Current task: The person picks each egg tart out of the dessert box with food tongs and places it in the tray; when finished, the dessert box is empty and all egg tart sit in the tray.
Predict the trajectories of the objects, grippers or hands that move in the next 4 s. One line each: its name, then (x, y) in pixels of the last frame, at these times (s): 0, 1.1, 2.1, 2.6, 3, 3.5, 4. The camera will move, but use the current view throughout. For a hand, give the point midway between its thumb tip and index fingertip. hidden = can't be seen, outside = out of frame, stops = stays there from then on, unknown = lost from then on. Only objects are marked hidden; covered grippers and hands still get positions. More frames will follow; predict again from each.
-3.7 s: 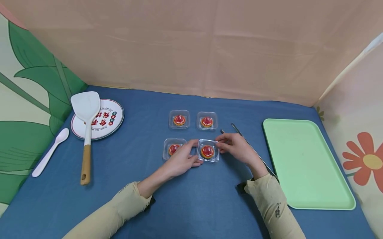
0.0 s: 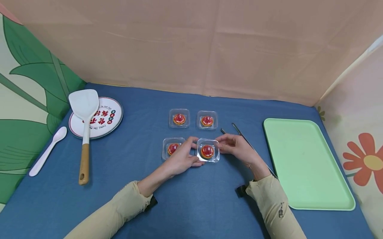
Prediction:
clear plastic lid: (208, 150) (208, 150) (209, 148) (216, 149) (232, 158) (234, 168) (235, 169)
left hand: (197, 149) (198, 149) (198, 148) (205, 148) (217, 165) (222, 174) (223, 173)
right hand: (214, 145) (214, 144) (216, 140) (228, 137) (240, 146) (242, 161) (242, 163)

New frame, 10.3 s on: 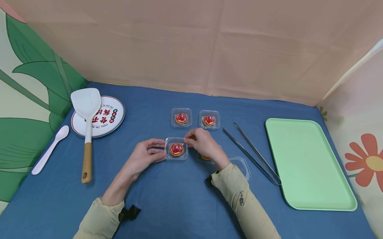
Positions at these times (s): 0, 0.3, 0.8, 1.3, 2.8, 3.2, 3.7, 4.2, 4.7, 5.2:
clear plastic lid: (176, 148) (176, 148) (176, 149) (176, 148) (177, 147) (177, 148) (171, 143) (159, 134) (149, 135) (148, 138)
left hand: (164, 148) (164, 148) (164, 148) (164, 147) (165, 147) (165, 147) (157, 143) (146, 133) (135, 132) (134, 136)
right hand: (182, 141) (181, 141) (181, 142) (181, 141) (183, 139) (180, 139) (177, 131) (170, 126) (158, 131) (156, 136)

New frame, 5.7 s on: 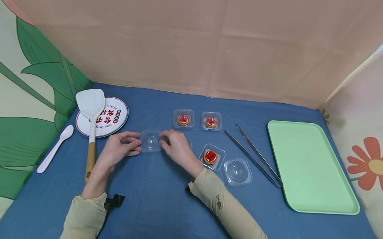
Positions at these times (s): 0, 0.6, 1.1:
left hand: (137, 138) (131, 135) (122, 123)
right hand: (157, 139) (161, 133) (174, 122)

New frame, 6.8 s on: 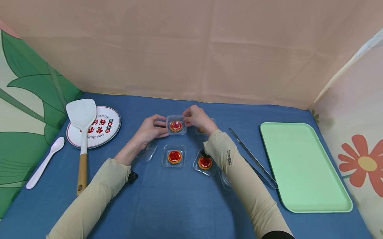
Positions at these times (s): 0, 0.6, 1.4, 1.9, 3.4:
clear plastic lid: (176, 125) (177, 124) (174, 122) (169, 115) (155, 117)
left hand: (165, 124) (165, 124) (163, 123) (158, 120) (141, 115)
right hand: (180, 118) (181, 118) (179, 114) (176, 109) (161, 112)

